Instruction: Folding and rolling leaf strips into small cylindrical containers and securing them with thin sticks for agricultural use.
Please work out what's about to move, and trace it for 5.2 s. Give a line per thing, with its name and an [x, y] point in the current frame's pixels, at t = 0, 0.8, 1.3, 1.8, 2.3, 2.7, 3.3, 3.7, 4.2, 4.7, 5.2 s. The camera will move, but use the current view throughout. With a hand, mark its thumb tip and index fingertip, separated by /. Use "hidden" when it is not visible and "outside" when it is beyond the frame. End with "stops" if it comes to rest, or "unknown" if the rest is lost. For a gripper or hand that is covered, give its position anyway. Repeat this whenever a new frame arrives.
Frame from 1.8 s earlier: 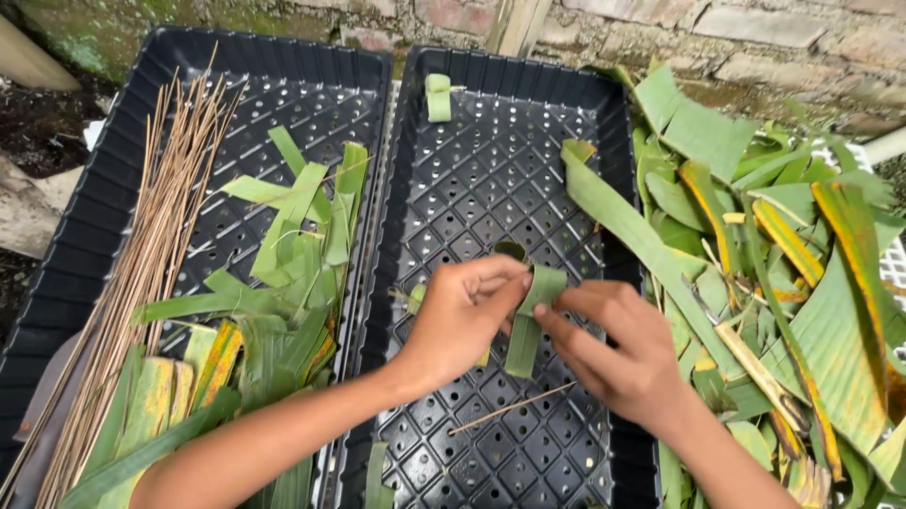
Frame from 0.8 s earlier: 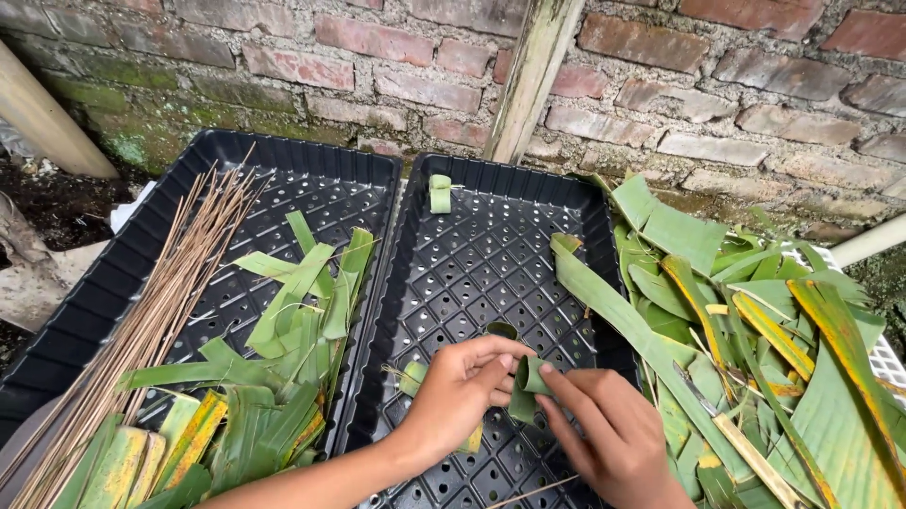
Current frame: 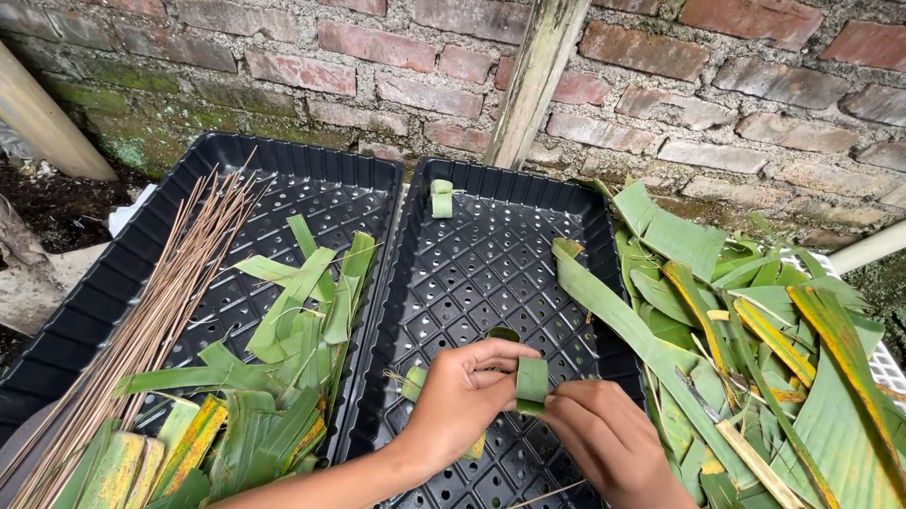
green banana leaf strip: [531, 385] [546, 378] [559, 375] [527, 343] [527, 350] [528, 353] [519, 343] [525, 345] [542, 355] [529, 353] [535, 364]
thin brown stick: [549, 495] [549, 495] [549, 495] [505, 501] [482, 504] [470, 503] [539, 368] [546, 366] [550, 365] [555, 364] hidden
left hand: [526, 377]/[542, 360] [536, 371]/[549, 378] [551, 397]/[564, 386] [525, 356]/[528, 359] [523, 355]/[530, 348] [525, 360]/[529, 354] [518, 353]/[521, 346] [524, 359]/[529, 351] [532, 384]/[543, 362] [520, 350]/[533, 345] [526, 356]/[537, 365]
right hand: [543, 423]/[549, 403] [558, 416]/[555, 406] [571, 396]/[581, 396] [528, 468]/[529, 440] [506, 491]/[516, 486] [517, 506]/[502, 493] [544, 369]/[536, 372] [546, 375]/[541, 377] [552, 376]/[549, 386] [553, 366]/[546, 375] [550, 372]/[555, 393]

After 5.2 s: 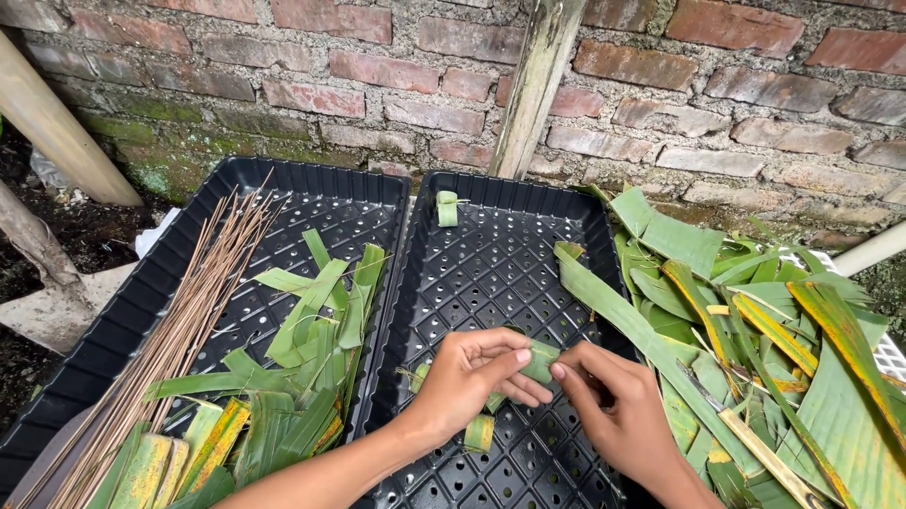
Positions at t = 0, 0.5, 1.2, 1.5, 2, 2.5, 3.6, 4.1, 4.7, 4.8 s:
green banana leaf strip: [539, 362] [541, 354] [546, 351] [538, 367] [538, 369] [531, 378] [512, 399] [489, 389] [479, 394] [478, 394]
thin brown stick: hidden hidden hidden hidden [561, 382] [554, 399] hidden hidden hidden hidden
left hand: [531, 354]/[541, 363] [532, 360]/[549, 354] [547, 378]/[561, 376] [533, 362]/[537, 372] [530, 381]/[539, 380] [525, 402]/[528, 396] [513, 411]/[518, 391] [475, 402]/[475, 411] [266, 504]/[241, 444] outside/[239, 456]
right hand: [554, 369]/[560, 389] [550, 362]/[558, 382] [561, 365]/[571, 390] [558, 388]/[563, 399] [565, 388]/[567, 406] [560, 410]/[563, 417] [557, 375]/[580, 398] [548, 382]/[553, 388] [362, 451]/[370, 435] [325, 470]/[332, 447]

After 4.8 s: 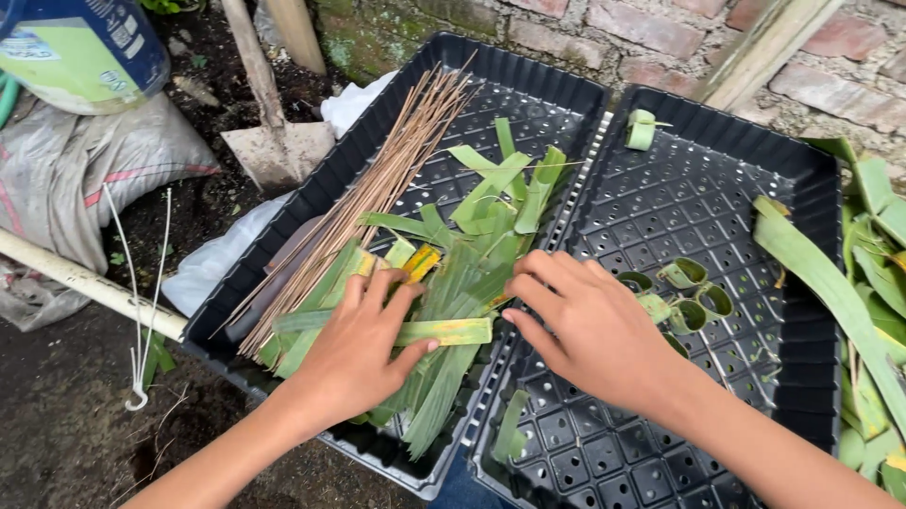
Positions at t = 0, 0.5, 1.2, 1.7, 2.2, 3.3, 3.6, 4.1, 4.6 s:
yellow-green mottled leaf strip: [432, 332] [427, 318] [445, 275] [654, 238] [731, 326] [734, 331] [730, 333] [750, 324] [740, 340]
left hand: [434, 341]/[424, 289] [392, 335]/[403, 322] [404, 298]/[410, 303] [637, 259]/[643, 247] [721, 322]/[732, 332] [713, 323]/[732, 299] [702, 330]/[711, 292] [703, 338]/[706, 355] [705, 320]/[717, 350]
right hand: [510, 317]/[515, 303] [470, 329]/[449, 300] [509, 256]/[498, 259] [704, 329]/[708, 295] [738, 382]/[748, 341] [742, 345]/[732, 331] [750, 342]/[744, 322] [748, 329]/[756, 307] [742, 335]/[760, 315]

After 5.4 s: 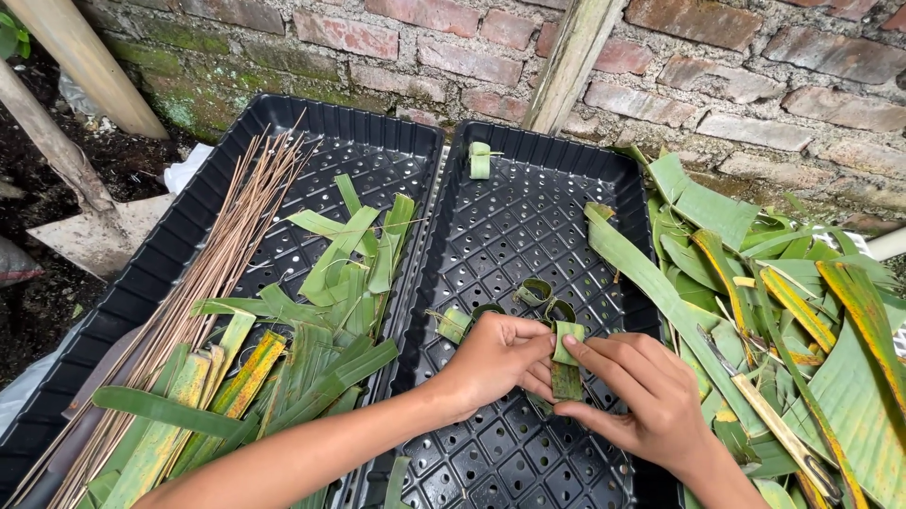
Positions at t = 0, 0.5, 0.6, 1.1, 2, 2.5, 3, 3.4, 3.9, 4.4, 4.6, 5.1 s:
thin brown stick: hidden hidden hidden hidden hidden hidden [572, 343] [575, 333] [581, 330] [587, 326] [589, 325] [574, 336]
yellow-green mottled leaf strip: [568, 358] [573, 348] [576, 348] [578, 360] [590, 366] [571, 333] [561, 321] [556, 325] [571, 335] [568, 338] [562, 321] [562, 321]
left hand: [557, 342]/[574, 350] [562, 347]/[578, 370] [564, 350]/[577, 373] [564, 366]/[567, 384] [590, 369]/[589, 364] [566, 339]/[571, 335] [552, 326]/[557, 322] [550, 327]/[555, 323] [564, 339]/[574, 330] [562, 345]/[574, 332] [556, 332]/[564, 322] [559, 333]/[565, 323]
right hand: [552, 410]/[572, 346] [569, 368]/[595, 345] [576, 355]/[611, 350] [577, 359]/[589, 371] [592, 353]/[602, 384] [564, 367]/[573, 358] [575, 359]/[586, 357] [584, 346]/[572, 344] [580, 335]/[581, 338] [571, 342]/[582, 348] [597, 339]/[579, 340] [580, 352]/[583, 370]

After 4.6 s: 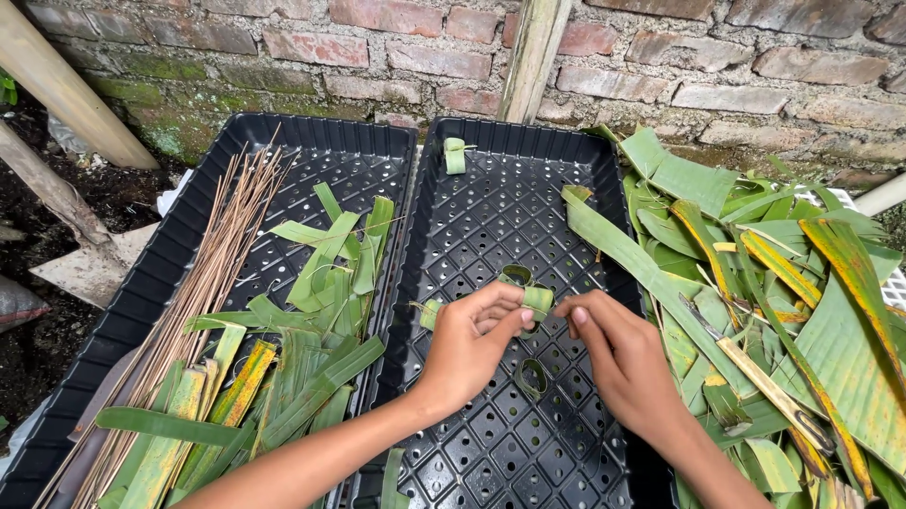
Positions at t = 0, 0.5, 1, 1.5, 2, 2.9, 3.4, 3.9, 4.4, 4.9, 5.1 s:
thin brown stick: [563, 304] [550, 317] [557, 317] [563, 318] hidden hidden hidden [566, 340] [578, 337] [589, 333] [550, 352]
yellow-green mottled leaf strip: [537, 303] [536, 302] [545, 307] [548, 304] [552, 332] [562, 313] [551, 341] [551, 324] [562, 327] [560, 327] [552, 306]
left hand: [532, 314]/[539, 303] [532, 314]/[537, 304] [536, 328]/[539, 316] [531, 306]/[544, 296] [541, 327]/[552, 323] [550, 331]/[566, 324] [542, 330]/[552, 339] [548, 331]/[555, 322] [560, 335]/[569, 331] [552, 340]/[560, 325] [549, 319]/[552, 314]
right hand: [572, 317]/[556, 320] [557, 331]/[562, 349] [559, 335]/[568, 358] [566, 326]/[558, 336] [568, 341]/[575, 373] [569, 332]/[568, 355] [569, 345]/[571, 352] [574, 350]/[580, 372] [582, 339]/[576, 366] [594, 347]/[595, 363] [550, 365]/[562, 393]

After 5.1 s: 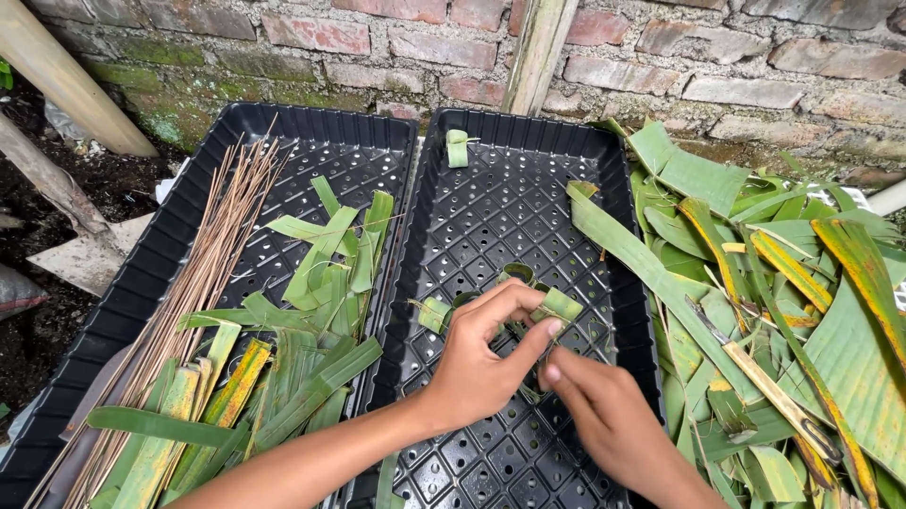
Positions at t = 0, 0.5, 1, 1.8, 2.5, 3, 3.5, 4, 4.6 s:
thin brown stick: [553, 353] [593, 329] [607, 329] [566, 353] [583, 376] [583, 376] hidden hidden hidden
yellow-green mottled leaf strip: [558, 308] [558, 320] [557, 330] [533, 309] stops
dark green leaf strip: [320, 386] [320, 386] [320, 386] [320, 386] [320, 386] [309, 380] [321, 359] [376, 401] [545, 358]
left hand: [554, 322]/[558, 317] [548, 322]/[560, 319] [546, 326]/[554, 330] [442, 338]/[460, 328] [285, 445]/[265, 395] [269, 429]/[259, 405] [236, 409]/[253, 411] [356, 393]/[358, 403] [548, 341]/[553, 356]
right hand: [554, 367]/[565, 395] [575, 338]/[577, 336] [579, 331]/[581, 348] [566, 363]/[575, 355] [329, 410]/[298, 369] [317, 382]/[308, 361] [337, 321]/[314, 323] [389, 363]/[333, 341] [590, 305]/[588, 300]

